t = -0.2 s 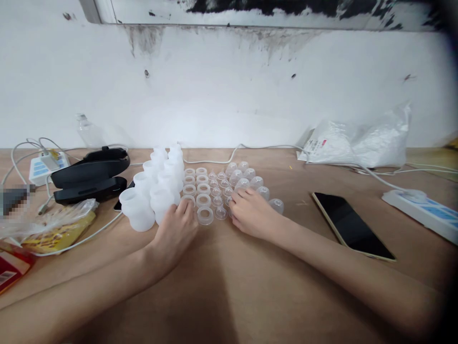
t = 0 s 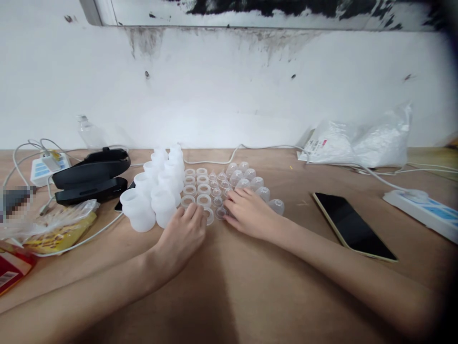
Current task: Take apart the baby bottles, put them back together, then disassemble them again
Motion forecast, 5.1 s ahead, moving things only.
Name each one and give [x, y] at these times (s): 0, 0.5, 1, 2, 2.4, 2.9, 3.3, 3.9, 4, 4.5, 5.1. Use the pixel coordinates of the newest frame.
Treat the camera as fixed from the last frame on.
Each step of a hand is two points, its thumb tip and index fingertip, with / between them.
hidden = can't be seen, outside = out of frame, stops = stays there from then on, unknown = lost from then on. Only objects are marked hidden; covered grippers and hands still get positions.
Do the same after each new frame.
left hand: [195, 223]/[199, 221] [198, 229]/[208, 216] [159, 215]/[139, 176] [154, 208]/[146, 184] [160, 213]/[146, 182] [163, 213]/[145, 180] [162, 218]/[129, 180] [196, 275]/[214, 238] [196, 275]/[214, 239] [199, 277]/[217, 242] [202, 250]/[214, 224]
right hand: [226, 214]/[230, 210] [228, 209]/[228, 201] [253, 216]/[246, 187] stops

